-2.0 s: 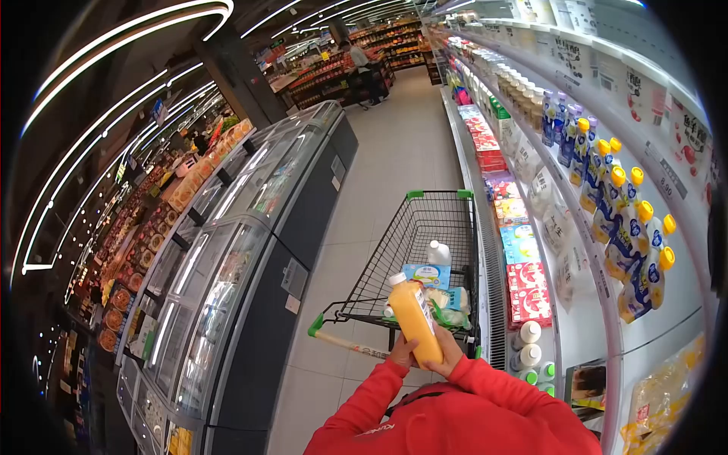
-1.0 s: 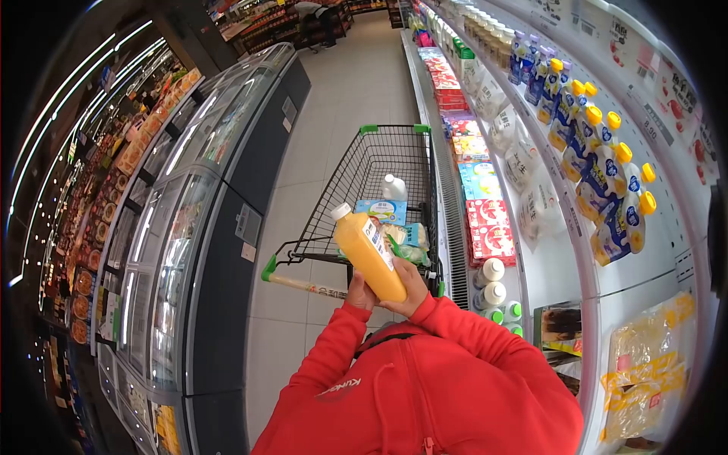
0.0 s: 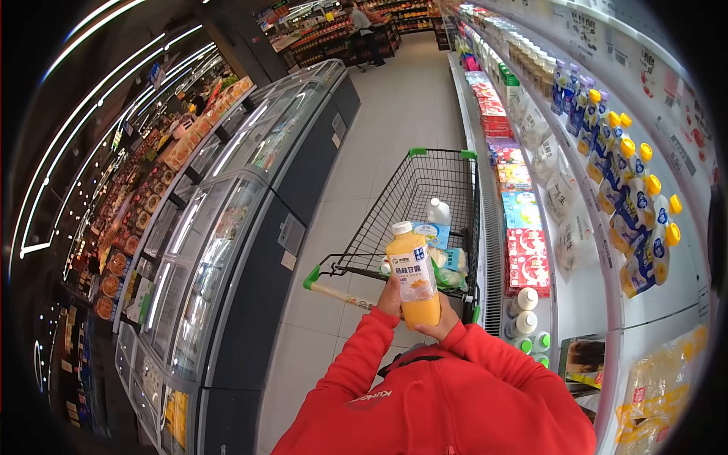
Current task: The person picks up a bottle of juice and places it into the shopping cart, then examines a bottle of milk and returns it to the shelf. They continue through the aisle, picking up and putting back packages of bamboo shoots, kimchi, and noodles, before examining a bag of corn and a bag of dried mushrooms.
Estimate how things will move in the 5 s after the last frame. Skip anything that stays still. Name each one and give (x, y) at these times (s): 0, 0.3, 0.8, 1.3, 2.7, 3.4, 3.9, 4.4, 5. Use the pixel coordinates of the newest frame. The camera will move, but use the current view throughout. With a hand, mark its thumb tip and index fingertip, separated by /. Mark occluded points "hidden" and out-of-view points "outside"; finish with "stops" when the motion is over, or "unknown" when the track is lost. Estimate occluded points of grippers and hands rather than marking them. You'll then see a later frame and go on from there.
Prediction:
orange juice bottle with white cap: (414, 276) (415, 278) (491, 292) (574, 298) (587, 283) stops
black wire shopping cart with green corners: (412, 231) (412, 231) (412, 231) (412, 231) (420, 226) (416, 198) (410, 179) (404, 153) (403, 125)
left hand: (389, 274)/(413, 266) (393, 278)/(416, 270) (483, 292)/(487, 267) (559, 308)/(571, 289) (388, 271)/(391, 274) (372, 244)/(373, 234) (374, 210)/(370, 206) (377, 180)/(372, 177) (378, 146)/(375, 145)
right hand: (415, 329)/(427, 289) (416, 332)/(431, 290) (486, 308)/(498, 282) (567, 306)/(583, 303) (473, 317)/(480, 299) (470, 262)/(485, 242) (465, 224)/(469, 199) (447, 181)/(454, 172) (436, 146)/(441, 145)

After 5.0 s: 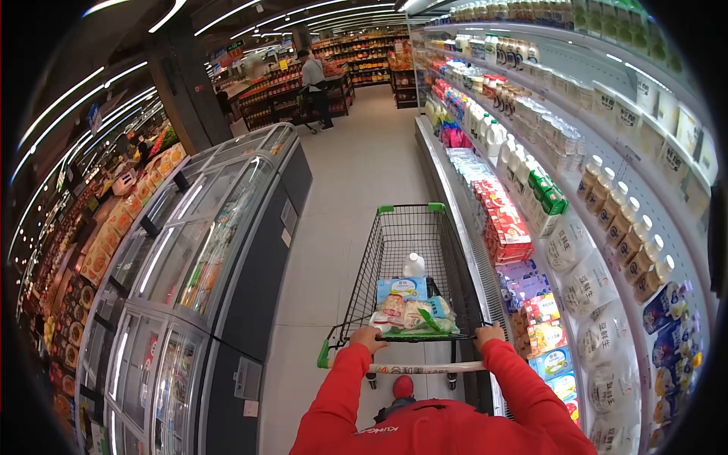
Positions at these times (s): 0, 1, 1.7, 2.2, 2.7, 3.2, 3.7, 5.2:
black wire shopping cart with green corners: (409, 284) (410, 243) (421, 228) (417, 225) stops
small beige milk bottle with white cap: (589, 177) (589, 177) (589, 177) (591, 178) (528, 148) (437, 222) (437, 196) (450, 197)
left hand: (386, 346)/(377, 340) (381, 285)/(375, 279) (386, 263)/(384, 260) (396, 260)/(395, 258) (429, 222)/(422, 215) (424, 211)/(443, 216) (429, 188)/(428, 183) (442, 189)/(455, 190)
right hand: (472, 342)/(478, 338) (463, 283)/(466, 283) (542, 198)/(553, 185) (591, 160)/(598, 150) (527, 141)/(529, 132) (443, 203)/(444, 185) (451, 202)/(438, 196) (466, 201)/(458, 202)

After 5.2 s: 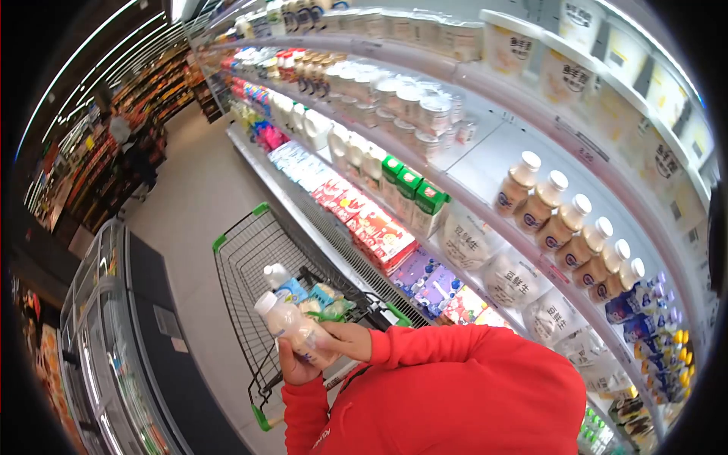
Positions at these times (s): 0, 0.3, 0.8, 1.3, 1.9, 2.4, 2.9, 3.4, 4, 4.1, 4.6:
black wire shopping cart with green corners: (284, 298) (284, 298) (284, 298) (284, 298) (277, 300) (278, 299) (266, 286) (251, 258) (228, 224) (225, 219) (211, 200)
small beige milk bottle with white cap: (296, 331) (366, 273) (483, 153) (483, 154) (482, 158) (482, 158) (482, 158) hidden hidden hidden hidden
left hand: (278, 341)/(296, 314) (358, 282)/(354, 259) (482, 171)/(475, 145) (288, 290)/(294, 285) (276, 391)/(264, 383) (277, 385)/(274, 379) (262, 364)/(260, 358) (239, 323)/(239, 320) (213, 267)/(212, 265) (209, 261)/(208, 259) (191, 229)/(190, 228)
right hand: (321, 342)/(310, 332) (369, 302)/(375, 254) (473, 158)/(490, 143) (472, 173)/(504, 156) (374, 328)/(359, 304) (363, 320)/(362, 313) (340, 304)/(343, 297) (314, 268)/(317, 260) (272, 217)/(276, 215) (266, 211)/(270, 208) (241, 188)/(246, 185)

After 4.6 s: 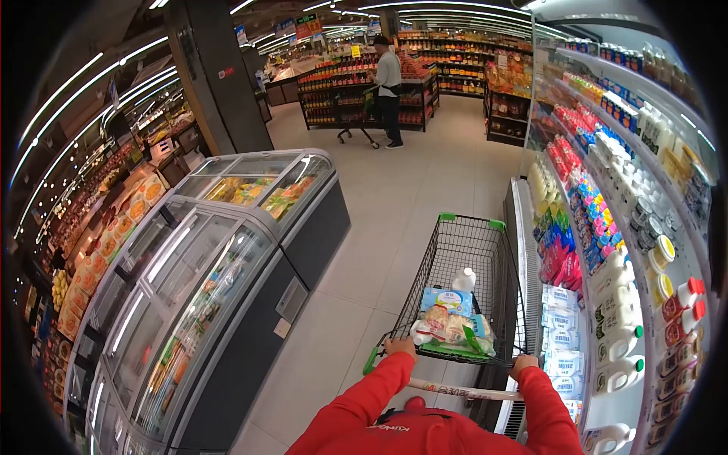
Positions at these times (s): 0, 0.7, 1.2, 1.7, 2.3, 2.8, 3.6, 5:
black wire shopping cart with green corners: (458, 298) (463, 235) (463, 205) (447, 193) (432, 181) (433, 171) (419, 166) (443, 205)
left hand: (410, 354)/(409, 346) (427, 278)/(426, 277) (434, 243)/(433, 236) (411, 224)/(416, 221) (388, 195)/(394, 195) (388, 180)/(393, 180) (386, 165)/(391, 167) (434, 180)/(438, 185)
right hand: (508, 369)/(514, 366) (512, 295)/(516, 293) (507, 253)/(510, 252) (484, 246)/(488, 246) (437, 230)/(441, 233) (429, 213)/(434, 216) (392, 205)/(395, 208) (390, 199)/(390, 206)

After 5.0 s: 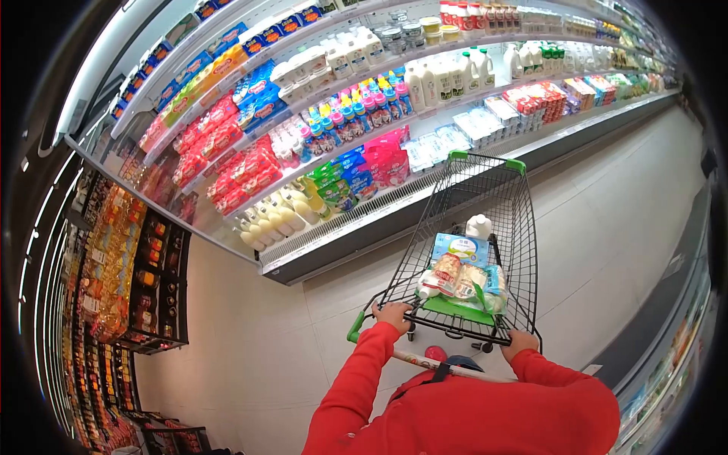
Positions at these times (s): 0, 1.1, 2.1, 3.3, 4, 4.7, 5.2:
black wire shopping cart with green corners: (466, 259) (509, 191) (587, 144) (635, 119) (648, 111) (658, 107) (659, 103)
left hand: (403, 322)/(408, 310) (429, 220)/(437, 215) (530, 145)/(533, 146) (603, 116)/(603, 118) (628, 108)/(627, 109) (641, 104)/(640, 105) (646, 102)/(646, 102)
right hand: (500, 344)/(507, 337) (497, 276)/(505, 279) (582, 190)/(584, 195) (637, 147)/(640, 151) (655, 133)/(658, 138) (663, 126)/(666, 131) (666, 122)/(668, 126)

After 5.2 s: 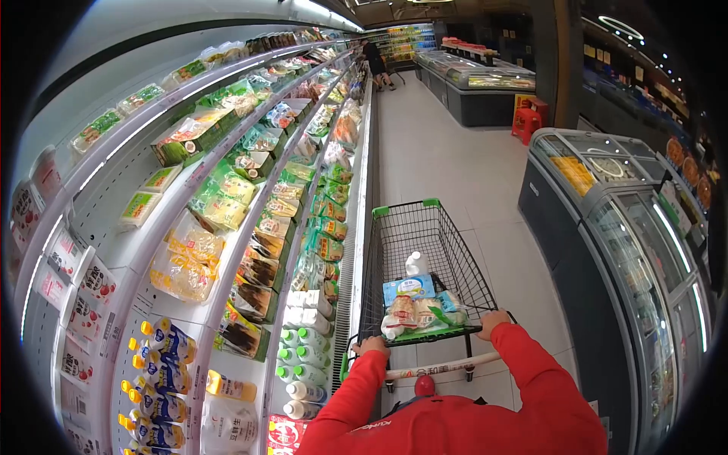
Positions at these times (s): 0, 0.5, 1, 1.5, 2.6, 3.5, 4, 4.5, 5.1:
black wire shopping cart with green corners: (417, 282) (411, 246) (411, 225) (401, 219) (397, 208) stops
green and clear packet of pale yellow noodles: (217, 208) (217, 208) (217, 208) (217, 208) (224, 204) (364, 218) (364, 210) (354, 220) (236, 200)
left hand: (384, 351)/(384, 343) (380, 294)/(382, 289) (384, 263)/(383, 259) (369, 239)/(368, 237) (219, 212)/(223, 215) (348, 211)/(367, 212) (354, 225)/(359, 219) (340, 233)/(344, 230) (243, 209)/(239, 204)
right hand: (478, 334)/(486, 329) (463, 279)/(472, 276) (458, 245)/(466, 244) (448, 238)/(455, 235) (383, 243)/(379, 242) (381, 230)/(375, 232) (379, 222)/(377, 222) (359, 236)/(356, 239) (265, 230)/(249, 210)

